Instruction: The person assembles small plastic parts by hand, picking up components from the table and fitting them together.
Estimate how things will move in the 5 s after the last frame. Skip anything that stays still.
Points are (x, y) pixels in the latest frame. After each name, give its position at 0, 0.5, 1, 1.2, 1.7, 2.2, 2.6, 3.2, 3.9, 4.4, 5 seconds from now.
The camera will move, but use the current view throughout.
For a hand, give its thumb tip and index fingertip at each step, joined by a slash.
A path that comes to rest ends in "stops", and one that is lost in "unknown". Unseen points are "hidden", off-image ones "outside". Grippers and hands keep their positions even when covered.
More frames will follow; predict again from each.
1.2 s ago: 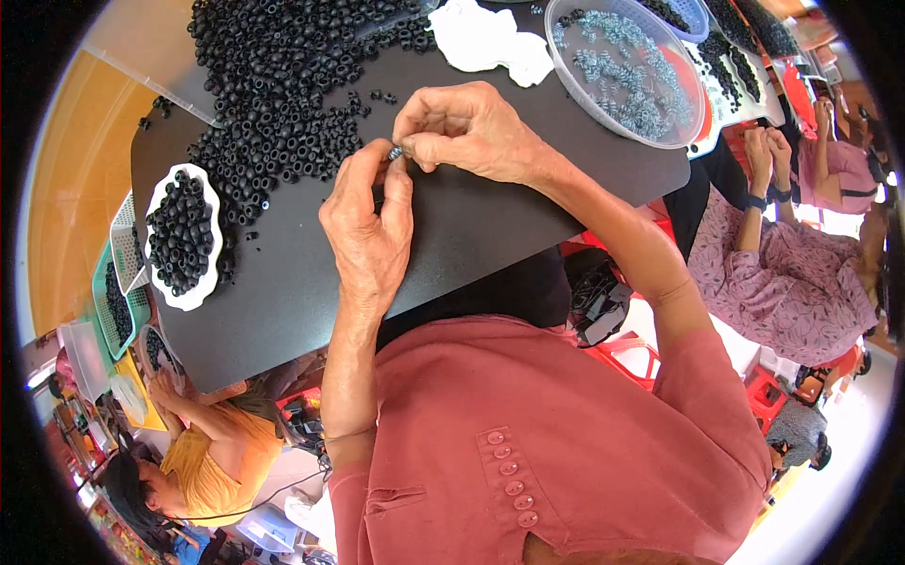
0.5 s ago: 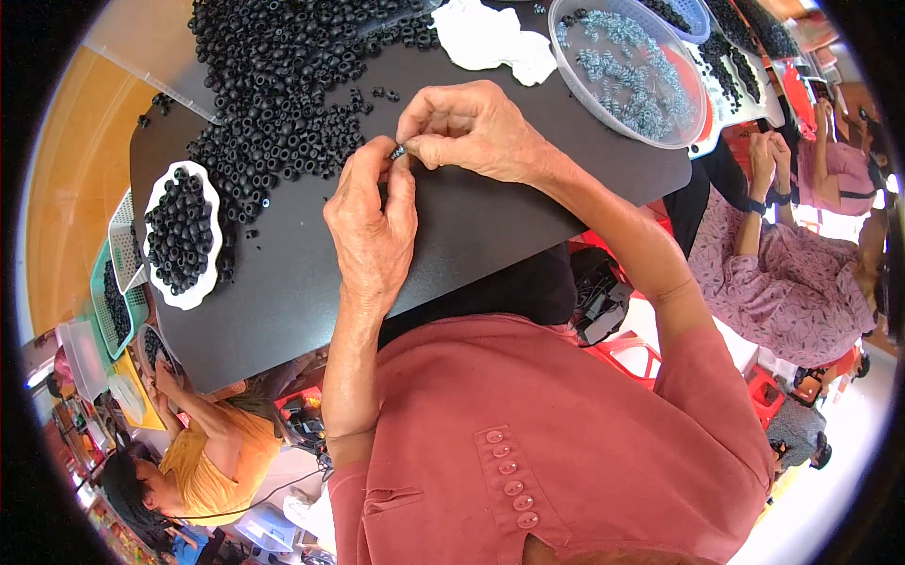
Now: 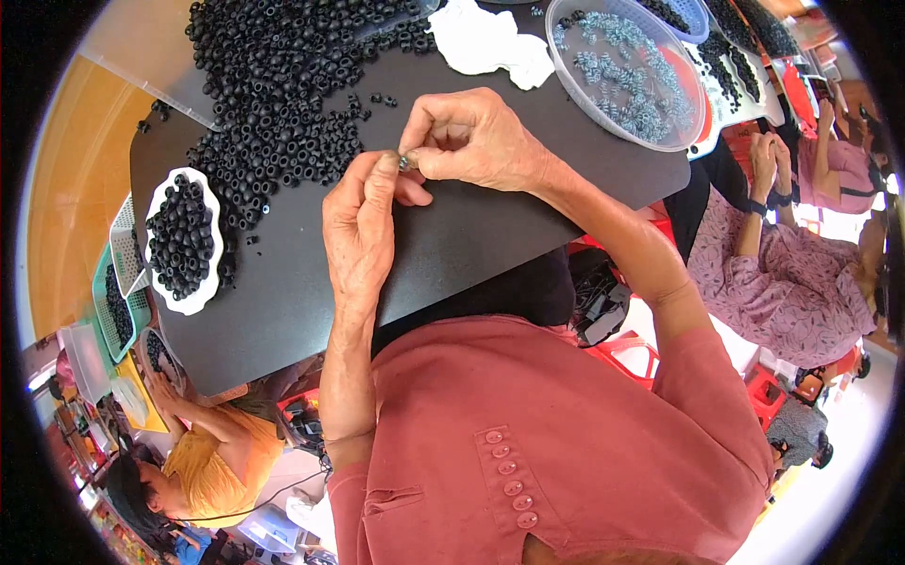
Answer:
left hand: (398, 165)/(410, 167) (401, 168)/(402, 157) (404, 171)/(400, 152) (399, 173)/(392, 154) (391, 162)/(411, 159) (405, 178)/(397, 155) (399, 173)/(394, 155) (400, 174)/(401, 163) (397, 168)/(392, 161) (382, 158)/(411, 165) (392, 168)/(393, 155)

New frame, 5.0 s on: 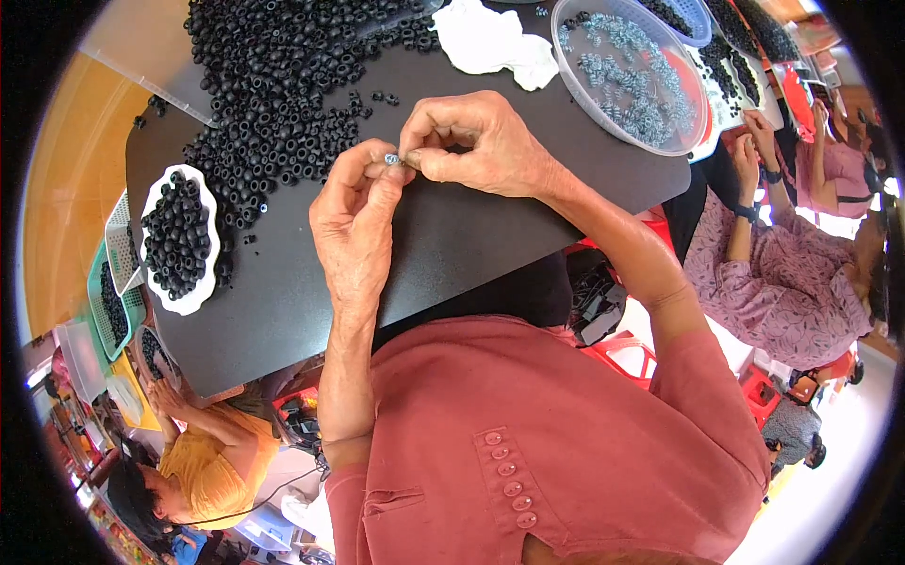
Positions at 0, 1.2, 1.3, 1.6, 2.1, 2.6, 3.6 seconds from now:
left hand: (395, 168)/(396, 155) (403, 173)/(395, 158) (404, 174)/(395, 158) (403, 171)/(396, 157) (398, 163)/(413, 171) (399, 171)/(393, 150) (403, 163)/(406, 158)

